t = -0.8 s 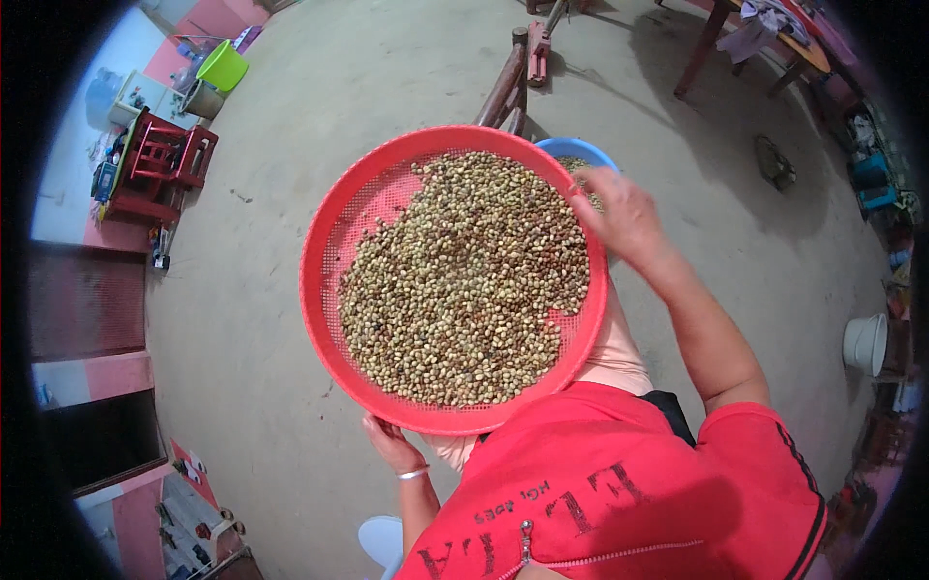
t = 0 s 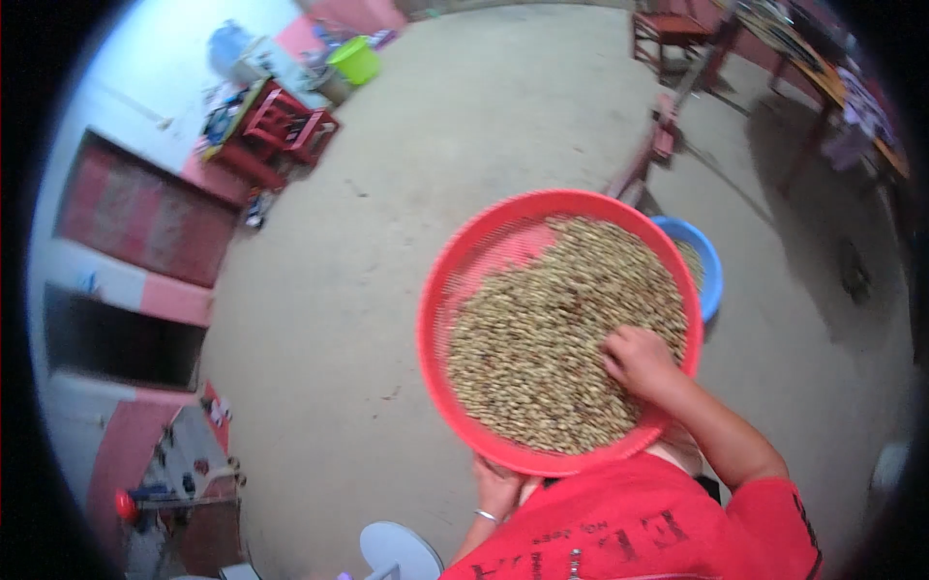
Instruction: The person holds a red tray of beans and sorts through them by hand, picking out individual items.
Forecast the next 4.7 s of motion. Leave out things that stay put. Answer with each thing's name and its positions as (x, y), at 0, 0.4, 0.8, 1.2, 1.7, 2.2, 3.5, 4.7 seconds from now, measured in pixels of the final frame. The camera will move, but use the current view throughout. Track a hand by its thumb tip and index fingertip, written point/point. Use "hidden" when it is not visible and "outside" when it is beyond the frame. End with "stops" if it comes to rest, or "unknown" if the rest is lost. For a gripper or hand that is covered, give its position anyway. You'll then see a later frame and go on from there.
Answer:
left hand: (521, 456)/(491, 439) (494, 452)/(476, 437) (495, 453)/(471, 433) (509, 465)/(474, 436) (510, 467)/(479, 436) (501, 467)/(474, 437) (455, 401)/(449, 387) (455, 401)/(449, 387)
right hand: (608, 359)/(612, 351) (678, 292)/(682, 286) (622, 348)/(624, 339) (609, 352)/(614, 346) (663, 311)/(664, 302) (615, 352)/(618, 349) (594, 340)/(599, 336) (682, 279)/(686, 269)

